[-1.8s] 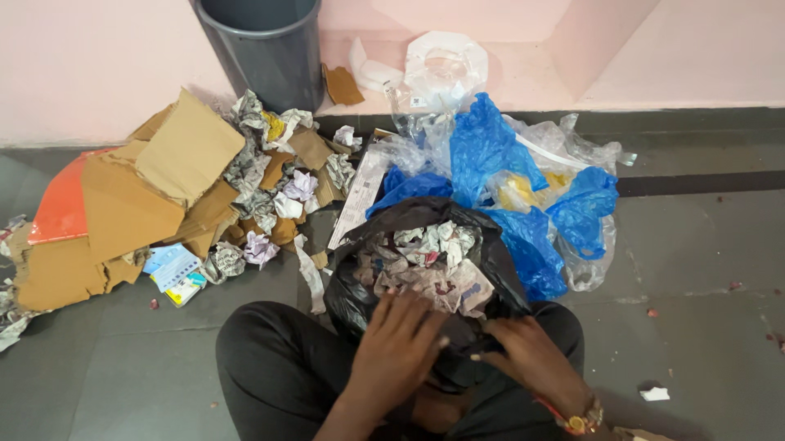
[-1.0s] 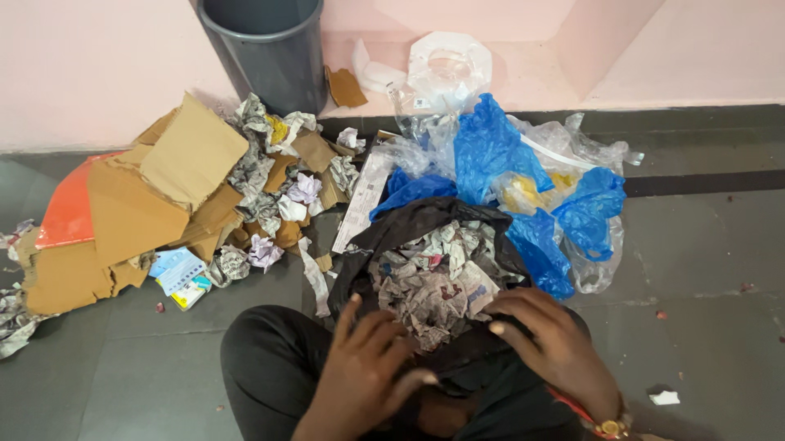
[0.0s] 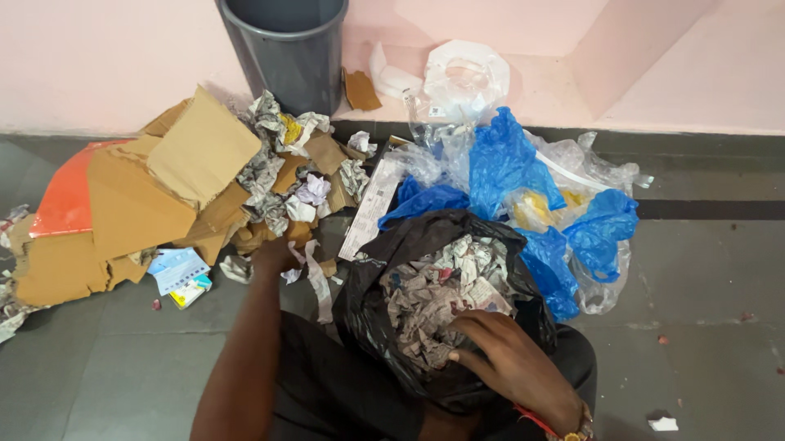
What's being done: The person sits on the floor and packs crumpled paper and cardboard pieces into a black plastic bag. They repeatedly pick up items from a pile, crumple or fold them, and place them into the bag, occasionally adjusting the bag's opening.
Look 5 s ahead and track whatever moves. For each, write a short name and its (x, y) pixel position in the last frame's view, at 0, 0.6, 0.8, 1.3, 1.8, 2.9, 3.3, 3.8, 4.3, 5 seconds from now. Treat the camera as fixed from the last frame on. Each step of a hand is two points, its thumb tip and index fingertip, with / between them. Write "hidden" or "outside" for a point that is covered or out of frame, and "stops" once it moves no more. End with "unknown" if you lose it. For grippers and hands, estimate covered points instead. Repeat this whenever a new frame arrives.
crumpled lilac paper: hidden (294, 245) (293, 276) (307, 271) (314, 281) (437, 341) (401, 300) (405, 300) (389, 301) (493, 305)
crumpled newspaper piece: (237, 267) (340, 250) (347, 290) (366, 299) (407, 291) (490, 314) (532, 314) (524, 317) (423, 252) (423, 252)
left hand: (301, 257)/(290, 246) (279, 240)/(294, 226) (277, 273)/(300, 252) (291, 268)/(312, 250) (300, 277)/(321, 258) (420, 326)/(434, 296) (381, 295)/(385, 268) (398, 301)/(386, 282) (380, 307)/(345, 288) (461, 370)/(453, 338)
right hand: (453, 357)/(453, 326) (433, 335)/(433, 312) (380, 333)/(385, 277) (385, 319)/(387, 284) (471, 302)/(464, 284) (437, 352)/(459, 290) (517, 303)/(531, 277) (554, 306)/(539, 283) (468, 315)/(466, 285) (509, 334)/(521, 296)

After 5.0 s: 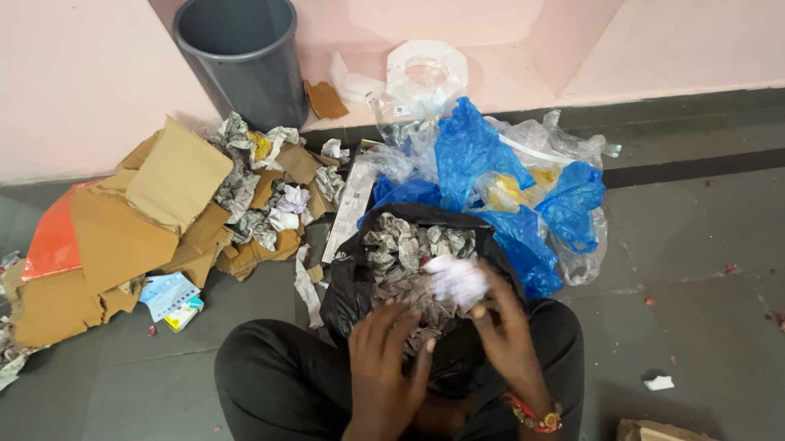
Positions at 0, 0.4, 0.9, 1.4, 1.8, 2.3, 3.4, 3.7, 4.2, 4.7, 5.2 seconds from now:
black plastic bag: (423, 294) (423, 294) (409, 282) (411, 289) (410, 285) (406, 285) (432, 260) (432, 260) (432, 260) (420, 289) (427, 279)
crumpled lilac paper: (456, 281) (404, 299) (404, 299) (404, 299) (404, 299) (404, 299) (404, 299) (404, 299) (404, 299) hidden hidden
large tan corrugated cardboard square: (178, 174) (178, 174) (178, 174) (178, 174) (175, 168) (128, 165) (344, 272) (342, 266) (254, 244) (323, 257) (422, 303)
small orange-brown cardboard piece: hidden hidden hidden hidden hidden (166, 156) (359, 254) (357, 262) (455, 284) (425, 299) hidden
left hand: (427, 344)/(413, 314) (446, 393)/(441, 384) (473, 419)/(463, 380) (240, 228)/(198, 215) (233, 214)/(224, 206) (217, 199)/(180, 181) (314, 291)/(289, 244) (322, 289)/(281, 247) (238, 277)/(236, 254) (283, 278)/(283, 257) (390, 276)/(373, 237)
right hand: (473, 305)/(482, 267) (417, 314)/(416, 271) (407, 330)/(386, 278) (463, 308)/(463, 283) (485, 307)/(482, 292) (484, 302)/(479, 293) (401, 287)/(412, 259) (404, 283)/(410, 277) (501, 251)/(504, 242) (478, 272)/(509, 240) (526, 260)/(543, 243)

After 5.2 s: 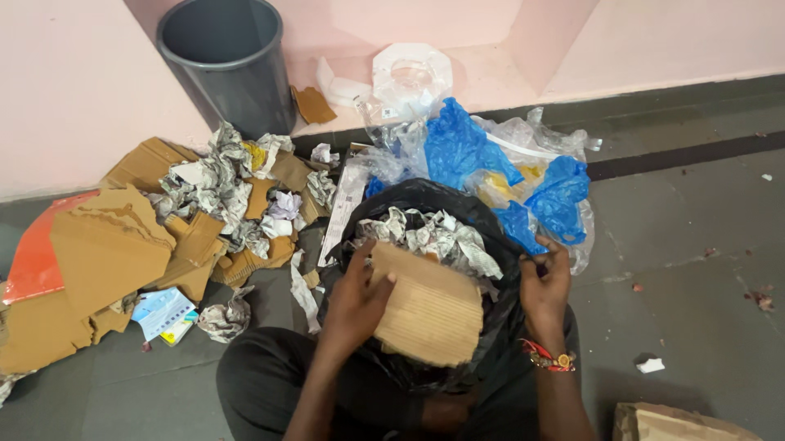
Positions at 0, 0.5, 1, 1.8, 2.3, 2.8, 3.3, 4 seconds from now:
black plastic bag: (427, 282) (427, 285) (419, 278) (417, 283) (414, 277) (409, 285) (410, 284) (419, 285)
large tan corrugated cardboard square: (423, 305) (430, 295) (433, 285) (429, 289) (422, 279) stops
white paper strip: (303, 292) (303, 292) (303, 292) (303, 292) (303, 292) (305, 304) (299, 263) (282, 258)
left hand: (391, 281)/(372, 243) (379, 290)/(339, 270) (355, 303)/(337, 284) (302, 285)/(289, 269) (290, 294)/(274, 264) (306, 308)/(304, 279) (309, 259)/(295, 250) (347, 245)/(342, 228)
right hand: (522, 258)/(537, 240) (472, 280)/(478, 255) (424, 330)/(410, 272) (414, 315)/(389, 284) (433, 285)/(436, 261) (456, 286)/(460, 270) (456, 288)/(459, 275) (454, 297)/(453, 284)

